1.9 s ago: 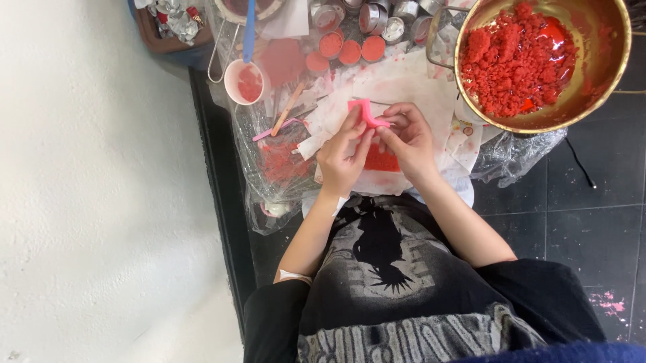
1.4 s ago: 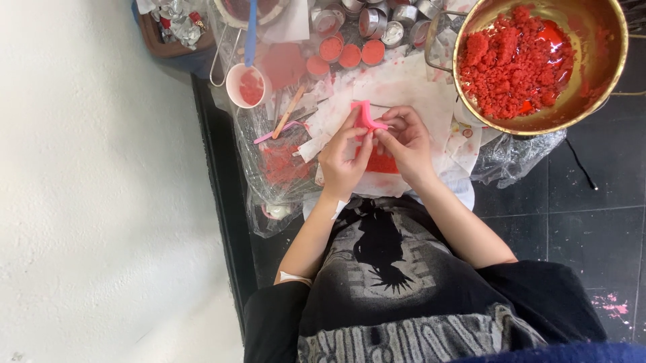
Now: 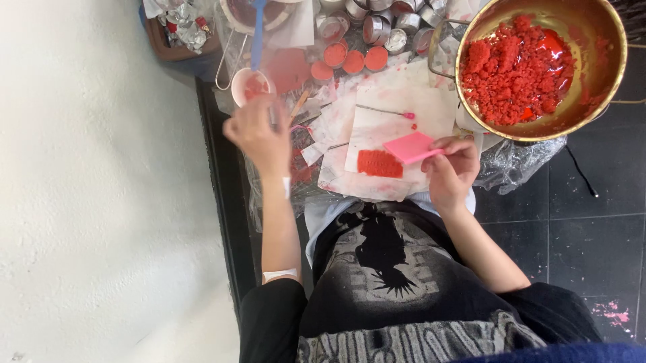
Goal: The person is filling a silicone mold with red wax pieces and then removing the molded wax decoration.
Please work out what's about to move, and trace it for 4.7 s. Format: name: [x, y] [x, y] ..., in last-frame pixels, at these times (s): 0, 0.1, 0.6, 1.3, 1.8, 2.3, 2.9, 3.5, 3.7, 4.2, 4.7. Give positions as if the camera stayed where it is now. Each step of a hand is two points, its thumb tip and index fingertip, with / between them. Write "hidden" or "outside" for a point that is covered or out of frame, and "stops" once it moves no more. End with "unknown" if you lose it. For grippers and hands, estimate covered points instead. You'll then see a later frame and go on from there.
pink silicone alphabet mold: [412, 148] [417, 155] [418, 156] [400, 119] [379, 132] [328, 122] [320, 133] [290, 149] stops
red molded wax slab: [380, 163] [380, 163] [380, 163] [380, 163] [380, 163] [380, 163] [377, 161] [373, 170] [372, 164] [366, 164] [366, 164]
left hand: [281, 105]/[274, 100] [332, 126]/[333, 112] [410, 133]/[414, 127] [239, 101]/[233, 103] [351, 125]/[341, 101] [322, 122]/[314, 114] [314, 132]/[308, 124] [346, 161]/[338, 145] [362, 166]/[359, 157] [355, 163]/[356, 156] [352, 156]/[354, 156]
right hand: [434, 155]/[446, 150] [440, 158]/[451, 152] [446, 161]/[452, 150] [414, 125]/[418, 108] [400, 131]/[393, 121] [391, 170]/[393, 146] [378, 169]/[378, 149] [371, 168]/[375, 157] [371, 166]/[374, 155] [380, 160]/[379, 141] [377, 170]/[378, 143]

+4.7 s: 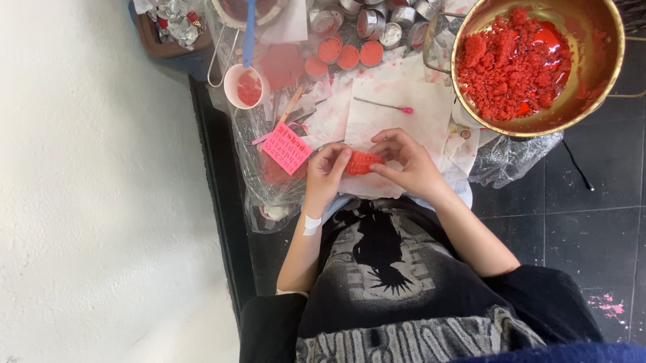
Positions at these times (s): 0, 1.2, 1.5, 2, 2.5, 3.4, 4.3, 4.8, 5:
pink silicone alphabet mold: [287, 148] [287, 148] [287, 148] [287, 148] [287, 148] [286, 154] [353, 145] [373, 146] [374, 150]
red molded wax slab: [362, 162] [365, 160] [364, 159] [363, 157] [350, 152] [337, 126] [332, 119] stops
left hand: [348, 153]/[351, 153] [355, 164]/[350, 147] [355, 165]/[350, 147] [352, 162]/[345, 143] [339, 158]/[334, 145] [284, 151]/[265, 148] [336, 152]/[333, 140] [359, 150]/[339, 128] [372, 153]/[363, 130]
right hand: [374, 168]/[375, 140] [380, 150]/[380, 135] [380, 151]/[380, 137] [380, 152]/[380, 134] [369, 161]/[366, 144] [339, 124]/[344, 103] [381, 147]/[376, 135] stops

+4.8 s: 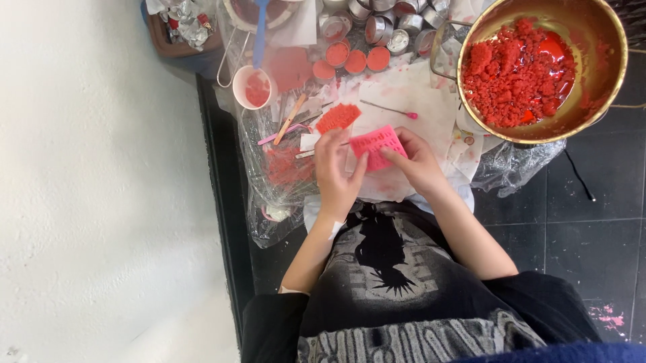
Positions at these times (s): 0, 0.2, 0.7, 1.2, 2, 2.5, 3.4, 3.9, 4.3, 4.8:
left hand: [364, 153]/[345, 130] [376, 155]/[368, 133] [375, 150]/[369, 139] [370, 148]/[367, 139] [312, 127]/[309, 122] [255, 88]/[248, 78] [380, 152]/[375, 142] [373, 149]/[375, 143] [302, 119]/[301, 111] [257, 102]/[252, 93]
right hand: [384, 151]/[380, 141] [384, 153]/[380, 142] [385, 154]/[378, 146] [380, 157]/[376, 146] [385, 152]/[379, 144] [390, 147]/[381, 139] [390, 154]/[400, 118] [388, 157]/[400, 118] [392, 152]/[399, 118] [394, 151]/[388, 136]

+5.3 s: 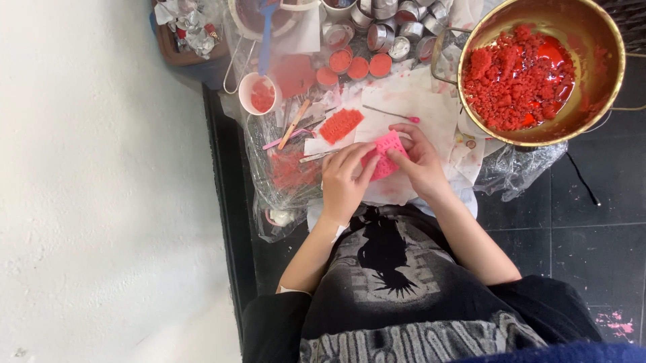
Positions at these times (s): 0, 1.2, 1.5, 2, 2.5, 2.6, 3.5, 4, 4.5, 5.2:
pink silicone alphabet mold: [386, 154] [387, 155] [386, 156] [386, 157] [384, 157] [383, 158] [384, 157] [391, 153] [390, 154] [399, 132]
right hand: [391, 151]/[390, 131] [389, 153]/[390, 138] [391, 152]/[394, 135] [383, 158]/[390, 138] [387, 155]/[390, 138] [386, 156]/[389, 139] [388, 155]/[390, 142] [390, 154]/[389, 141] [388, 157]/[389, 145] [378, 159]/[380, 153]

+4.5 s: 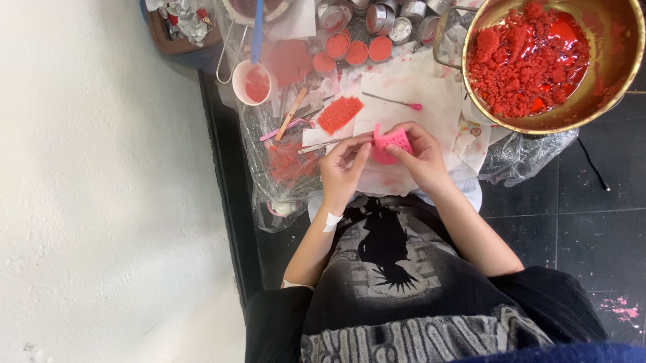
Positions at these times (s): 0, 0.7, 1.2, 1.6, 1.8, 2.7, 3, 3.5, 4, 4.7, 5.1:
pink silicone alphabet mold: [391, 145] [400, 122] [400, 122] [400, 122] [400, 122] [400, 122] [400, 122] [400, 122] [400, 122] [404, 125] [398, 120]
left hand: [368, 147]/[371, 139] [369, 149]/[371, 142] [370, 151]/[371, 146] [368, 151]/[371, 146] [367, 150]/[372, 146] [372, 156]/[374, 150] [368, 152]/[372, 149] [370, 154]/[372, 149] [361, 148]/[362, 144] [419, 74]/[420, 58] [387, 137]/[376, 112]
right hand: [389, 148]/[390, 136] [378, 151]/[380, 144] [381, 149]/[381, 147] [380, 151]/[380, 141] [377, 154]/[379, 142] [381, 157]/[382, 151] [384, 149]/[380, 149] [388, 144]/[381, 149] [393, 139]/[386, 144] [401, 142]/[412, 116] [396, 136]/[421, 99]

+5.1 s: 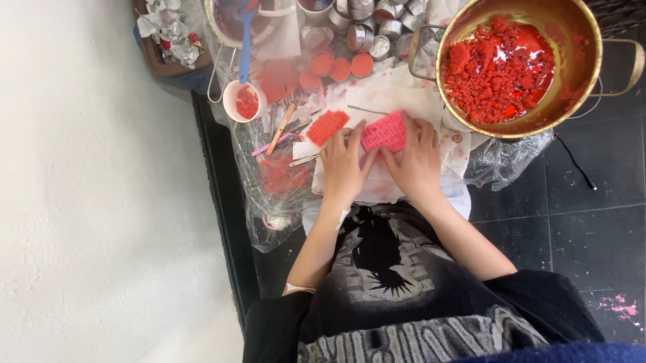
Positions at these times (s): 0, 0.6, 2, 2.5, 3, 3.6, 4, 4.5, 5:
pink silicone alphabet mold: [385, 133] [363, 137] [354, 142] [355, 143] [359, 143] stops
left hand: [376, 150]/[364, 127] [357, 154]/[354, 138] [345, 151]/[346, 143] [342, 152]/[345, 145] [349, 154]/[352, 148] stops
right hand: [384, 148]/[405, 112] [375, 147]/[379, 138] [356, 157]/[362, 142] [358, 154]/[359, 143] [358, 156]/[364, 143] [360, 155]/[367, 150] stops

